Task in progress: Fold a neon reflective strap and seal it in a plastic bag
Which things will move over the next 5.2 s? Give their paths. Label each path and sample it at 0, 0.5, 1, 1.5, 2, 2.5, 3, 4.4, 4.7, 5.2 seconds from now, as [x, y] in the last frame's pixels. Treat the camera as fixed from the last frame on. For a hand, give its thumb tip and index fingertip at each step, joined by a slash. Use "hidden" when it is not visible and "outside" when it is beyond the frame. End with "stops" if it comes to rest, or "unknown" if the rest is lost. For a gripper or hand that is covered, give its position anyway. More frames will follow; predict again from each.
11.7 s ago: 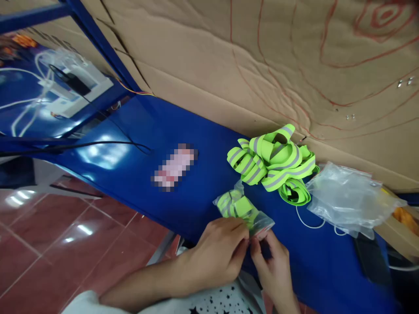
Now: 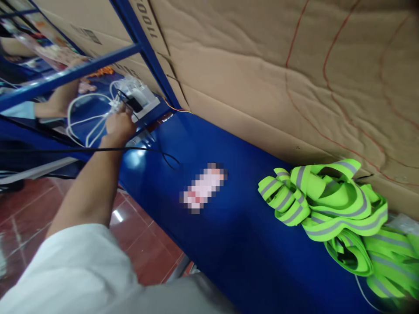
neon reflective strap with black buckle: [283, 199] [283, 199] [283, 199] [289, 199] [290, 200] [286, 201] [276, 226] [262, 226] [261, 223] [287, 225]
left hand: [141, 123]/[135, 112] [166, 196]/[171, 205] [282, 216]/[294, 211] [292, 224]/[293, 188] [293, 225]/[295, 190] [278, 229]/[300, 199] [275, 272]/[289, 276] [248, 266]/[263, 282] [263, 277]/[275, 275] [204, 219]/[200, 201]

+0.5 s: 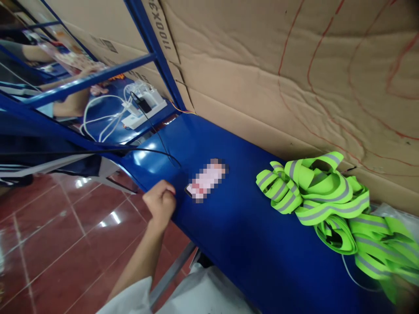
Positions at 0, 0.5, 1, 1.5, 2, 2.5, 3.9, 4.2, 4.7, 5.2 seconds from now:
neon reflective strap with black buckle: [278, 189] [278, 189] [284, 191] [285, 192] [281, 193] [272, 213] [259, 212] [258, 211] [282, 215] [277, 215]
left hand: [173, 186]/[177, 194] [277, 202]/[287, 198] [287, 211]/[288, 180] [287, 212]/[289, 182] [274, 217]/[293, 188] [270, 251]/[282, 253] [245, 241]/[258, 250] [259, 252]/[269, 249] [207, 206]/[204, 189] [278, 277]/[286, 243]

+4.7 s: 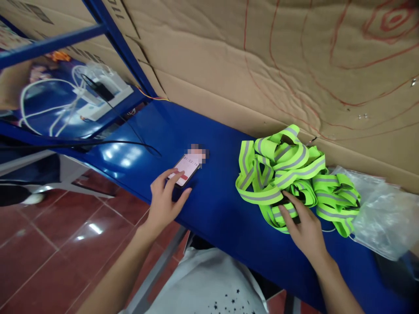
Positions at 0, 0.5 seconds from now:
left hand: [189, 189]/[184, 173] [256, 233]/[262, 206]
right hand: [281, 210]/[282, 194] [262, 230]/[259, 215]

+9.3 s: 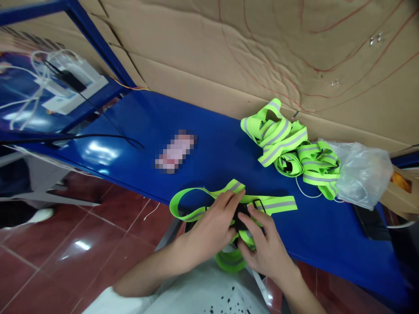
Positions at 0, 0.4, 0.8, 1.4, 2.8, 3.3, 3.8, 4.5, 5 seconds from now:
neon reflective strap with black buckle: [232, 214] [237, 222] [248, 198] [250, 201] [244, 200] [241, 198] [244, 194] [244, 198] [242, 191]
left hand: [226, 223]/[247, 192] [245, 249]/[262, 201] [267, 192]/[265, 153] [274, 178]/[276, 163] [267, 162]/[266, 164] [269, 177]/[272, 163] [270, 183]/[273, 177] [267, 178]/[267, 173] [273, 184]/[275, 192]
right hand: [247, 236]/[241, 217] [254, 229]/[260, 200] [263, 192]/[270, 158] [275, 160]/[275, 160] [273, 160]/[262, 152] [261, 165]/[266, 133] [271, 143]/[270, 151] [250, 162]/[251, 155] [266, 143]/[261, 144]

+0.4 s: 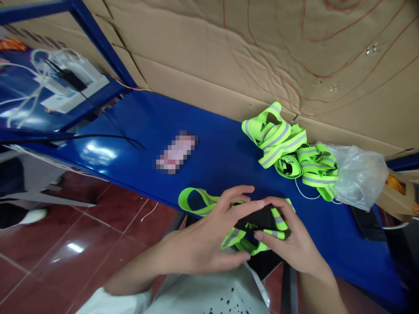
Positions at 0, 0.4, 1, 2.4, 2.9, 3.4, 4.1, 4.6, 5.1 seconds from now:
neon reflective strap with black buckle: [239, 222] [250, 198] [251, 202] [245, 201] [243, 199] [246, 195] [246, 199] [244, 192] [250, 198]
left hand: [247, 248]/[264, 201] [270, 192]/[268, 154] [275, 179]/[277, 165] [268, 163]/[267, 165] [270, 178]/[273, 164] [271, 184]/[274, 178] [269, 179]/[268, 174] [275, 185]/[276, 192] [269, 186]/[281, 184]
right hand: [256, 229]/[261, 201] [264, 192]/[271, 159] [276, 162]/[275, 162] [274, 162]/[263, 154] [263, 166]/[268, 135] [273, 144]/[271, 152] [252, 163]/[252, 156] [268, 144]/[263, 146] [252, 166]/[251, 154]

